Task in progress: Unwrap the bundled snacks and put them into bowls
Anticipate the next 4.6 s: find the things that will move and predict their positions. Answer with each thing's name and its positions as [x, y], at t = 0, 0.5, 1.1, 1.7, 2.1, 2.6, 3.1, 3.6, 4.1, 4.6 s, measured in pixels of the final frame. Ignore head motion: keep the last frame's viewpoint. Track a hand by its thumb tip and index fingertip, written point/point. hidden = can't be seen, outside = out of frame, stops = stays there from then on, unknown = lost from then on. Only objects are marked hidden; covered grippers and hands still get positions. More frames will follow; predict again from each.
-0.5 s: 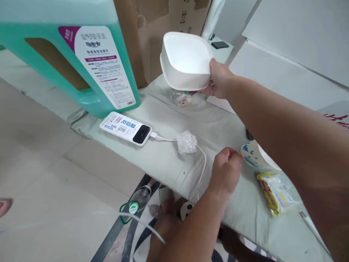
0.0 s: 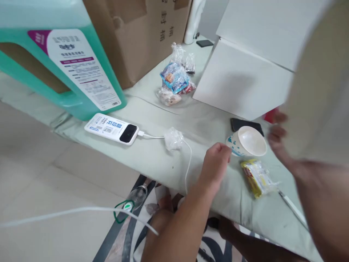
white square plastic bowl: [322, 87] outside [327, 165] stops
yellow snack packets: [258, 178] [258, 178] [265, 175] [261, 174] [266, 180] [276, 180] [276, 185] [280, 197] [291, 200] [274, 194]
clear plastic wrap sheet: [264, 178] [264, 178] [265, 173] [262, 172] [265, 178] [274, 178] [274, 182] [276, 193] [286, 195] [287, 203]
white utility knife: [293, 210] [293, 210] [294, 202] [318, 188] [301, 194] [298, 199] [306, 196] [345, 214] stops
left hand: [231, 151]/[228, 156] [271, 167]/[267, 172] [266, 178]/[258, 161] [261, 178]/[259, 164] [265, 181]/[263, 171] [279, 182]/[269, 172] [272, 181]/[263, 175] [279, 204]/[277, 195] [272, 179]/[267, 181] [237, 169]/[241, 169]
right hand: [304, 102]/[262, 98] [345, 197]/[345, 190] [309, 214]/[303, 206] [309, 196]/[301, 184] [299, 202]/[286, 199] [290, 203]/[277, 190] [303, 201]/[299, 194] [292, 208]/[282, 199] [306, 213]/[307, 213] [318, 212]/[317, 215]

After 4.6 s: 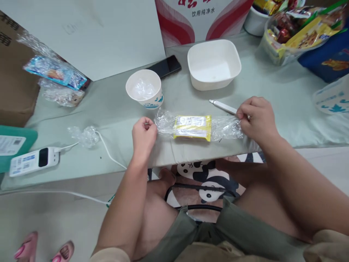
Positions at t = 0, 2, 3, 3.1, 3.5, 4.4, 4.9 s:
yellow snack packets: [193, 127] [194, 152] [211, 66] [213, 56] [207, 70] stops
clear plastic wrap sheet: [210, 127] [168, 130] [181, 152] [180, 156] [169, 157] [179, 137] [176, 131]
left hand: [153, 129]/[153, 127] [132, 105]/[137, 113] [148, 116]/[148, 120] [149, 118]/[149, 123] [146, 122]/[148, 127] [148, 110]/[145, 113] [123, 101]/[125, 110]
right hand: [243, 116]/[239, 119] [199, 150]/[189, 146] unknown

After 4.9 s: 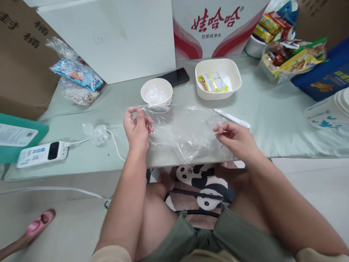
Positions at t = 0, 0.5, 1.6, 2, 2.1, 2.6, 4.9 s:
clear plastic wrap sheet: [184, 133] [175, 136] [200, 143] [202, 141] [201, 139] [192, 137] [189, 141]
black smartphone: [174, 77] [174, 77] [174, 77] [174, 77] [174, 77] [174, 77] [165, 77]
left hand: [141, 103]/[140, 111] [149, 105]/[146, 113] [174, 159]/[176, 140] [178, 159]/[180, 142] [176, 155]/[180, 143] [151, 129]/[154, 128] [180, 142]/[181, 141]
right hand: [212, 135]/[216, 133] [198, 153]/[196, 145] [231, 127]/[241, 127] [235, 118]/[243, 122] [235, 115]/[243, 121] [227, 127]/[233, 122] [168, 84]/[169, 74]

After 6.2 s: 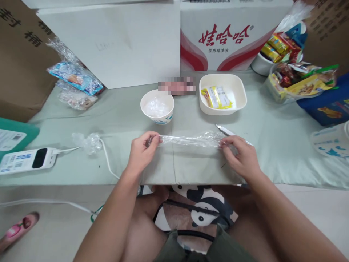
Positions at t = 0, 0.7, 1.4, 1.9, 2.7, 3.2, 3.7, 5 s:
clear plastic wrap sheet: [191, 140] [191, 145] [191, 174] [190, 150] [193, 161] [196, 160] [193, 151] [195, 153]
white utility knife: [229, 133] [229, 133] [229, 133] [229, 133] [229, 133] [229, 133] [229, 133] [208, 143]
left hand: [158, 136]/[160, 139] [160, 140]/[162, 134] [196, 167]/[192, 138] [187, 157]/[190, 144] [187, 161]/[187, 161] [189, 155]/[188, 143] [177, 154]/[183, 149] [193, 164]/[194, 155]
right hand: [225, 146]/[220, 145] [196, 158]/[189, 150] [209, 154]/[197, 160] [199, 159]/[200, 137] [196, 163]/[197, 159] [196, 159]/[201, 148] [216, 145]/[215, 138] [208, 148]/[212, 145]

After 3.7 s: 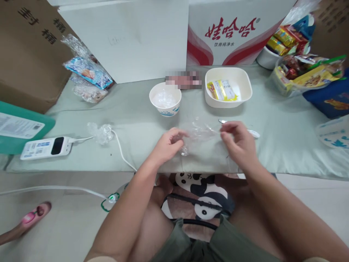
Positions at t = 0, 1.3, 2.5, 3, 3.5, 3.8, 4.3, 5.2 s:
clear plastic wrap sheet: [200, 137] [201, 141] [196, 139] [188, 133] [187, 139] [183, 99] [164, 99] [164, 99]
white utility knife: [240, 129] [213, 133] [216, 128] [224, 133] [224, 133] [224, 133] [224, 133] hidden
left hand: [183, 143]/[188, 138] [198, 153]/[199, 145] [190, 143]/[191, 136] [181, 138]/[183, 136] [180, 143]/[184, 139] [159, 132]/[160, 126] [128, 127]/[127, 125] [129, 128]/[127, 129]
right hand: [221, 132]/[220, 127] [213, 137]/[216, 135] [219, 133]/[216, 125] [193, 150]/[188, 143] [187, 146]/[187, 142] [180, 111]/[181, 110] [139, 85]/[142, 87] unknown

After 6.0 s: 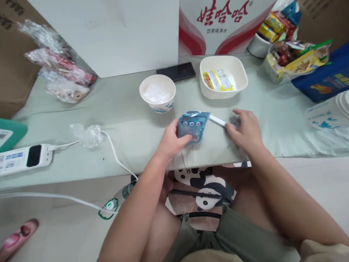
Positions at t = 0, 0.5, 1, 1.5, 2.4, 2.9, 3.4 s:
white utility knife: [220, 122] [220, 115] [205, 127] [194, 131] [237, 120] [245, 124] [245, 124]
blue wrapped snack bundle: [193, 127] [173, 133] [178, 128] [179, 128] [196, 139] [194, 143] [198, 140]
left hand: [193, 137]/[189, 122] [161, 116]/[181, 118] [178, 124]/[171, 113] [180, 122]/[171, 114] [185, 131]/[180, 127] [192, 139]/[189, 136] [202, 146]/[194, 133]
right hand: [226, 123]/[228, 116] [224, 123]/[223, 123] [207, 132]/[206, 141] [200, 140]/[191, 136] [231, 130]/[227, 121] [202, 138]/[195, 138] [223, 130]/[220, 131]

